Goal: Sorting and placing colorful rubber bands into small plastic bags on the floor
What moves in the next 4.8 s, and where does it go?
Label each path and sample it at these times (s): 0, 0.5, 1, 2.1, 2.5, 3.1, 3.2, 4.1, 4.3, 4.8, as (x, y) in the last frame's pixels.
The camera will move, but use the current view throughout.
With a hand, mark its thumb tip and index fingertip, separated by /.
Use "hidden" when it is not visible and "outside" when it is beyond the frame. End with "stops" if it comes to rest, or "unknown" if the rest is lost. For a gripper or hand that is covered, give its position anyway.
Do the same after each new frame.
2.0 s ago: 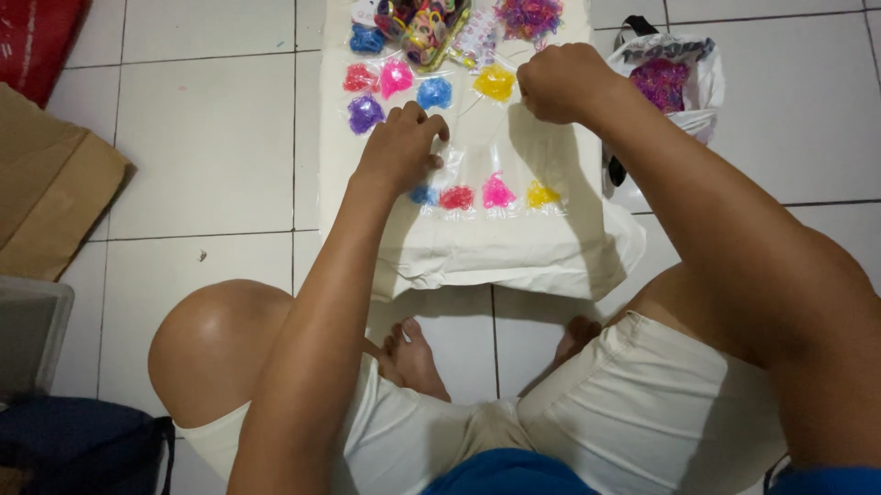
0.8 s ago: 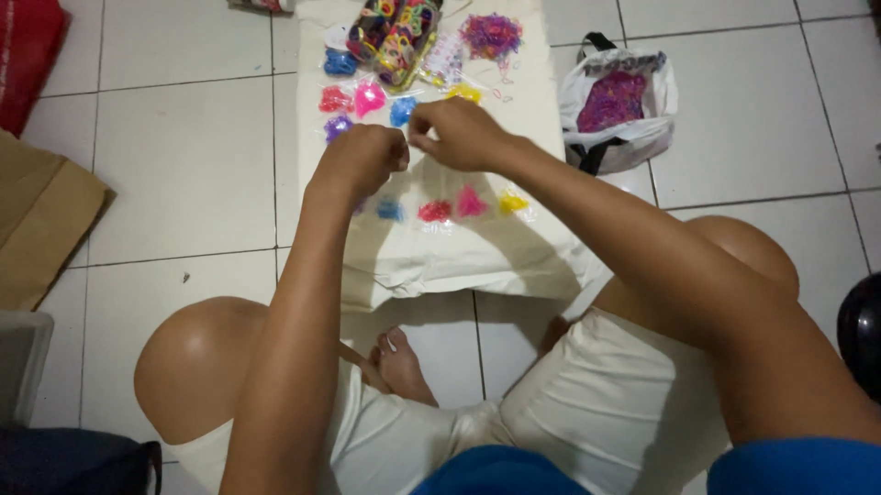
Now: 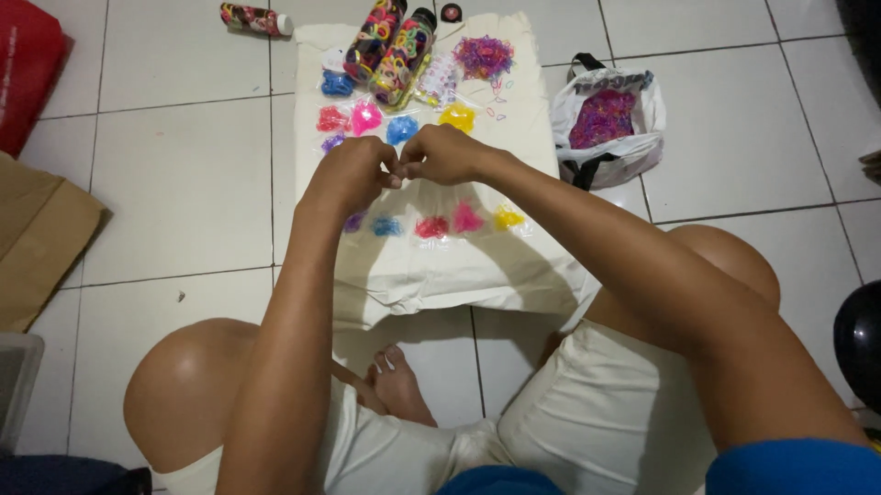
clear bag of blue rubber bands: (387, 224) (388, 221) (388, 235) (388, 235) (389, 239) (392, 221) (389, 219) (394, 219) (393, 221) (405, 224)
left hand: (396, 181)/(394, 179) (369, 176)/(381, 177) (387, 186)/(385, 179) (378, 203)/(385, 192) (381, 195)/(391, 196) (399, 179)/(401, 176) (400, 180)/(400, 175) (407, 179)/(401, 175) stops
right hand: (404, 171)/(403, 176) (540, 87)/(519, 92) (519, 86)/(511, 76) (499, 82)/(497, 73) (426, 115)/(432, 120) (414, 168)/(418, 177) (415, 171)/(419, 179) (402, 144)/(404, 153) (406, 156)/(410, 165) (413, 167)/(415, 180)

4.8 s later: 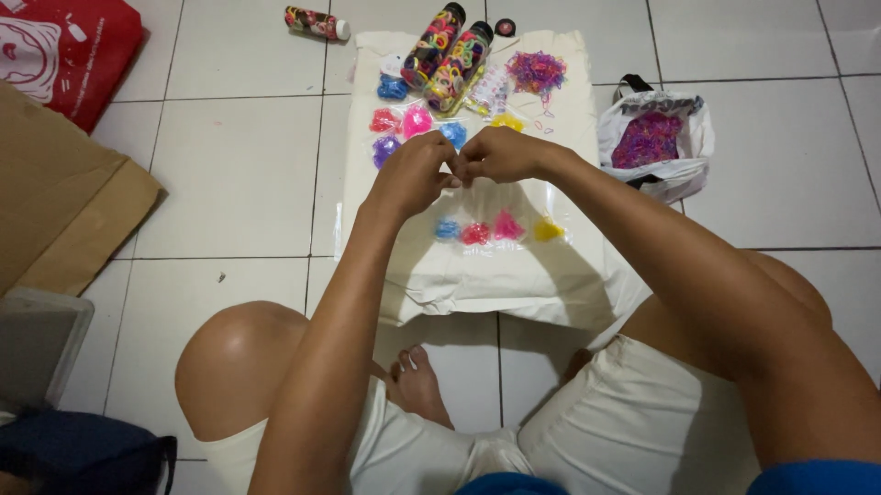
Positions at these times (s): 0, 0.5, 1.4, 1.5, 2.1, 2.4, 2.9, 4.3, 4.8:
left hand: (456, 185)/(453, 180) (437, 177)/(444, 178) (455, 182)/(458, 161) (463, 186)/(467, 167) (461, 193)/(469, 176) (467, 190)/(473, 169) (468, 199)/(474, 193) (472, 177)/(472, 175) (452, 177)/(453, 183)
right hand: (460, 173)/(461, 186) (504, 117)/(497, 114) (549, 119)/(552, 123) (552, 117)/(553, 121) (547, 115)/(549, 118) (517, 131)/(520, 135) (489, 168)/(497, 169) (490, 158)/(484, 172) (556, 132)/(556, 125)

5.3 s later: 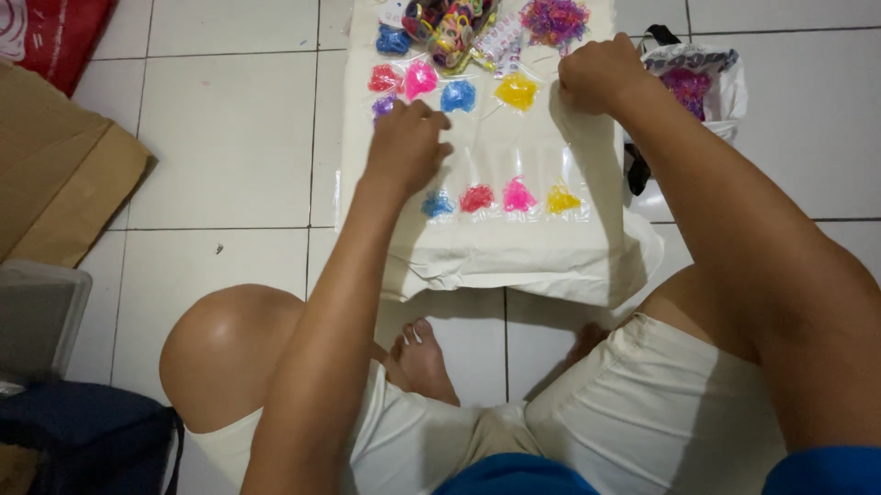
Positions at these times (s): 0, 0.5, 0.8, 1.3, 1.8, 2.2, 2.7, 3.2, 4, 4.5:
clear bag of purple rubber bands: (385, 189) (385, 189) (385, 189) (391, 193) (400, 168) (400, 164) (391, 179) (399, 175) (390, 186) (390, 193)
left hand: (450, 150)/(446, 124) (383, 145)/(399, 119) (395, 161)/(403, 141) (394, 154)/(402, 149) (405, 138)/(406, 137) (408, 134)/(405, 133) (413, 135)/(411, 134) (411, 137)/(409, 133) (391, 137)/(387, 134) (424, 143)/(442, 125)
right hand: (568, 89)/(576, 87) (578, 72)/(566, 83) (556, 72)/(557, 78) (485, 116)/(490, 115) (421, 128)/(426, 129) (415, 124)/(422, 126) (422, 132)/(425, 130) (425, 150)/(419, 143) (595, 70)/(580, 61) (578, 74)/(578, 75)

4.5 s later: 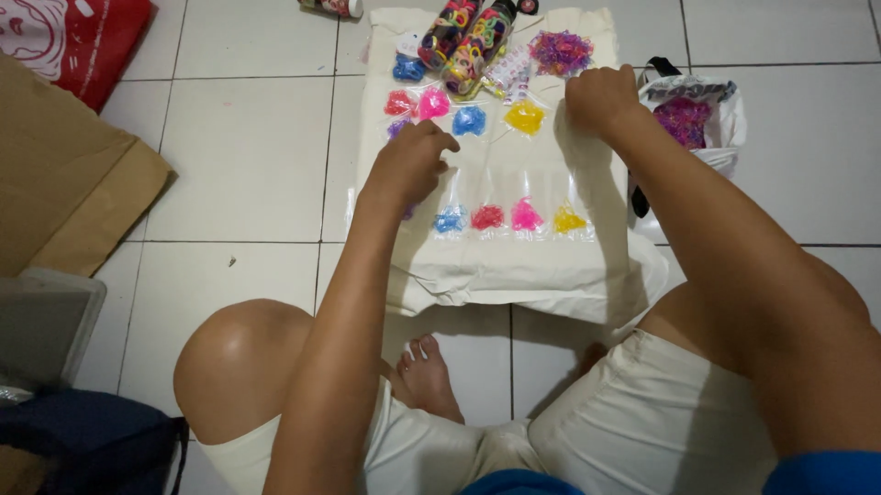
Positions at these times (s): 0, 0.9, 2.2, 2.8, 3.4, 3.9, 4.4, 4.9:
left hand: (436, 167)/(453, 151) (392, 173)/(402, 169) (419, 173)/(418, 169) (430, 166)/(429, 162) (380, 166)/(401, 166) (406, 162)/(406, 152) (410, 164)/(409, 147) (416, 165)/(414, 146)
right hand: (583, 106)/(583, 106) (547, 115)/(557, 114) (426, 172)/(434, 175) (443, 202)/(431, 191) (508, 105)/(495, 103) (528, 117)/(541, 97) (534, 118)/(536, 117) (615, 77)/(593, 66)

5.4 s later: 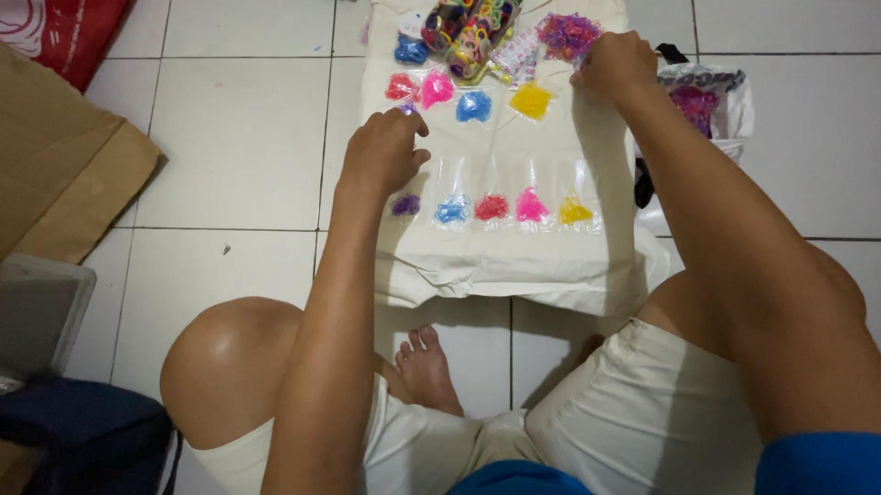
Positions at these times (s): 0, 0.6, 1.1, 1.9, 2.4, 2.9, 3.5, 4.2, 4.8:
left hand: (422, 155)/(420, 136) (424, 156)/(420, 135) (456, 150)/(456, 130) (478, 168)/(484, 167) (495, 162)/(498, 157) (480, 148)/(479, 148) (470, 157)/(472, 145) stops
right hand: (570, 78)/(594, 68) (593, 79)/(595, 78) (574, 104)/(586, 94) (535, 119)/(536, 124) (508, 146)/(506, 156) (605, 78)/(591, 73) (574, 69)/(583, 62) (592, 100)/(586, 91) (617, 74)/(605, 30)

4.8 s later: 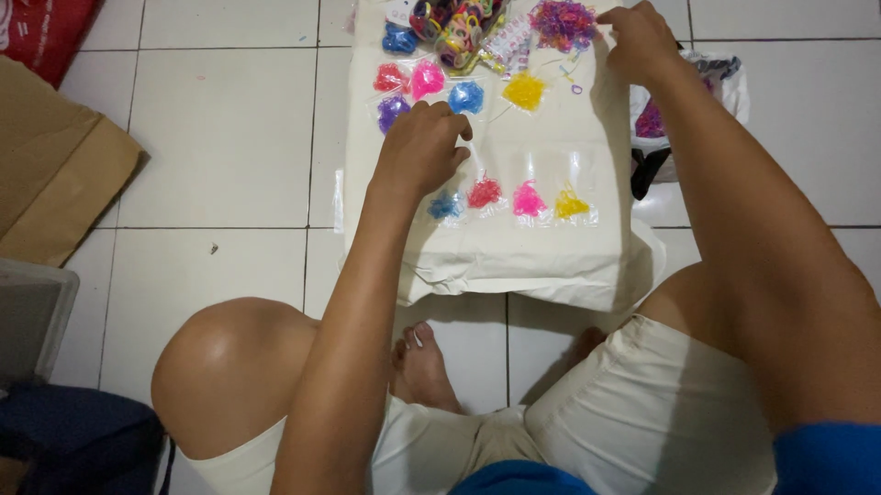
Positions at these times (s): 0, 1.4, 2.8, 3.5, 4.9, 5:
left hand: (461, 152)/(463, 137) (464, 154)/(464, 137) (470, 156)/(471, 142) (466, 158)/(467, 142) (472, 132)/(470, 113) (452, 125)/(455, 107)
right hand: (613, 63)/(600, 16) (599, 66)/(591, 62) (592, 83)/(579, 72) (602, 78)/(579, 62) (575, 93)/(582, 84) (579, 93)/(582, 89)

